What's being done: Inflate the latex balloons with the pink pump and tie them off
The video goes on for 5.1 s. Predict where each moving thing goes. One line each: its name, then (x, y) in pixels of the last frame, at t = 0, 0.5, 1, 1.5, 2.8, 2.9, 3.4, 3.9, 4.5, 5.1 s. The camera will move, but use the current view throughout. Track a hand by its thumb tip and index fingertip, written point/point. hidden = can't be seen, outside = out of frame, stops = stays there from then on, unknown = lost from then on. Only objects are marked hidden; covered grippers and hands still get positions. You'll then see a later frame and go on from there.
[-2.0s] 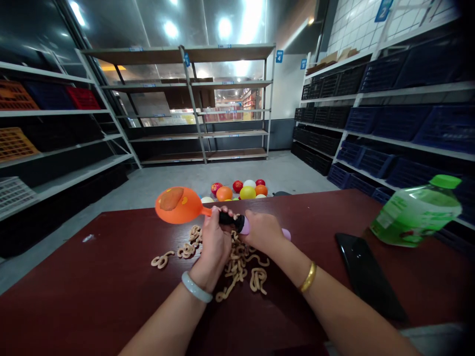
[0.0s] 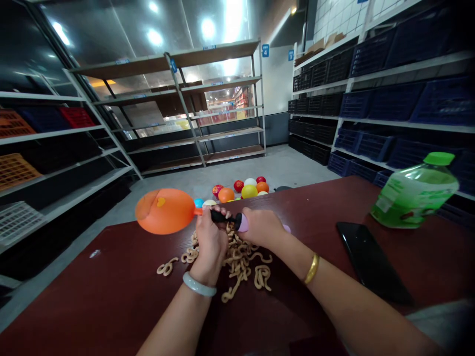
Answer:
orange balloon: (165, 212) (145, 218) (137, 209) (139, 225) (127, 218) (138, 216) (144, 213) (155, 217) (120, 218) (165, 219)
left hand: (207, 202)/(209, 210) (189, 204)/(192, 212) (188, 201)/(189, 209) (193, 209)/(195, 216) (168, 203)/(174, 211) (183, 204)/(189, 213) (193, 201)/(192, 210) (204, 206)/(206, 215) (174, 203)/(175, 213) (210, 206)/(215, 216)

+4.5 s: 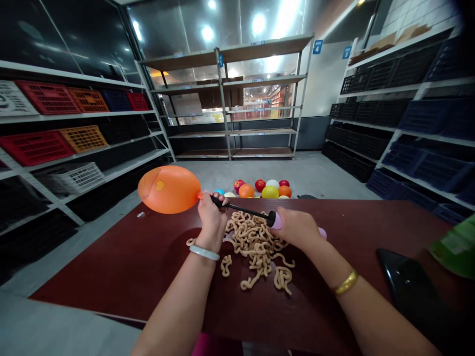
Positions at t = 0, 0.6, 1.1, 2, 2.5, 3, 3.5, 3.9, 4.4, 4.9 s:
orange balloon: (170, 189) (204, 198) (184, 208) (175, 203) (203, 199) (175, 201) (198, 200) (166, 197) (201, 202) (170, 199)
left hand: (212, 187)/(210, 195) (244, 196)/(246, 206) (219, 193)/(223, 200) (212, 190)/(214, 198) (245, 197)/(248, 207) (215, 191)/(216, 199) (241, 194)/(244, 205) (213, 189)/(211, 196) (246, 197)/(249, 208) (214, 188)/(216, 197)
right hand: (272, 226)/(280, 219) (264, 228)/(273, 221) (280, 224)/(287, 215) (275, 226)/(283, 218) (264, 228)/(274, 223) (273, 229)/(282, 220) (262, 229)/(272, 222) (272, 228)/(281, 219) (264, 230)/(270, 219) (273, 226)/(279, 212)

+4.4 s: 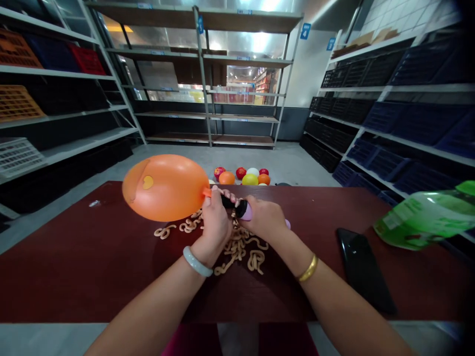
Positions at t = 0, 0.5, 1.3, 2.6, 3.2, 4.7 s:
orange balloon: (166, 188) (123, 185) (114, 178) (151, 185) (135, 184) (148, 188)
pink and black hand pump: (251, 212) (260, 205) (260, 203) (256, 210) (255, 208) (252, 213)
left hand: (220, 183)/(224, 194) (184, 172)/(186, 182) (183, 170)/(181, 178) (209, 181)/(210, 190) (192, 174)/(196, 184) (206, 181)/(208, 191)
right hand: (240, 216)/(246, 205) (248, 212)/(255, 199) (250, 211)/(255, 199) (247, 214)/(251, 204) (247, 213)/(250, 201) (244, 217)/(247, 207)

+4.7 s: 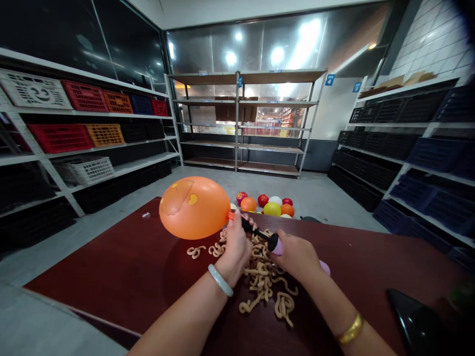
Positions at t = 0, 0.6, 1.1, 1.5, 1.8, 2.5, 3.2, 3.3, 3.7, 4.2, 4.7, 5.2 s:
orange balloon: (195, 208) (176, 199) (202, 205) (204, 204) (178, 206) (212, 200) (206, 203) (216, 203) (202, 205) (177, 202) (204, 215) (179, 198)
pink and black hand pump: (283, 247) (288, 243) (288, 245) (288, 244) (293, 244) (287, 245) (290, 248) (289, 247) (290, 243) stops
left hand: (241, 207)/(241, 217) (226, 200)/(228, 207) (243, 209)/(244, 218) (243, 208)/(243, 215) (221, 202)/(221, 210) (244, 209)/(244, 217) (244, 211)/(245, 219) (253, 214)/(253, 222) (244, 207)/(245, 216) (226, 200)/(228, 208) (256, 213)/(257, 223) (228, 200)/(229, 209)

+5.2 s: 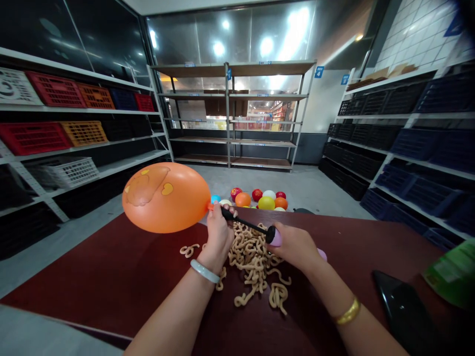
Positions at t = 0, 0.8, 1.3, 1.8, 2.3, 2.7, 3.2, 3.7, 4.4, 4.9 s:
orange balloon: (167, 198) (192, 206) (171, 204) (210, 172) (188, 174) (219, 172) (233, 165) (235, 171) (229, 171) (251, 167)
pink and black hand pump: (281, 238) (272, 241) (296, 233) (314, 239) (309, 246) stops
curly tan string: hidden hidden hidden hidden hidden (247, 212) (243, 211) (239, 209) (232, 207) (229, 208)
left hand: (219, 198)/(221, 207) (237, 209)/(240, 213) (223, 204)/(222, 212) (220, 203)/(222, 211) (217, 200)/(216, 206) (220, 195)/(219, 204) (236, 203)/(235, 205) (244, 208)/(241, 209) (239, 205)/(232, 211) (236, 205)/(229, 209)
right hand: (266, 243)/(272, 231) (261, 245)/(257, 226) (286, 234)/(289, 223) (286, 230)/(289, 220) (238, 221)/(247, 222) (246, 193)/(249, 197) (238, 212)/(234, 216) (235, 201)/(234, 202) (233, 212)/(241, 217) unknown

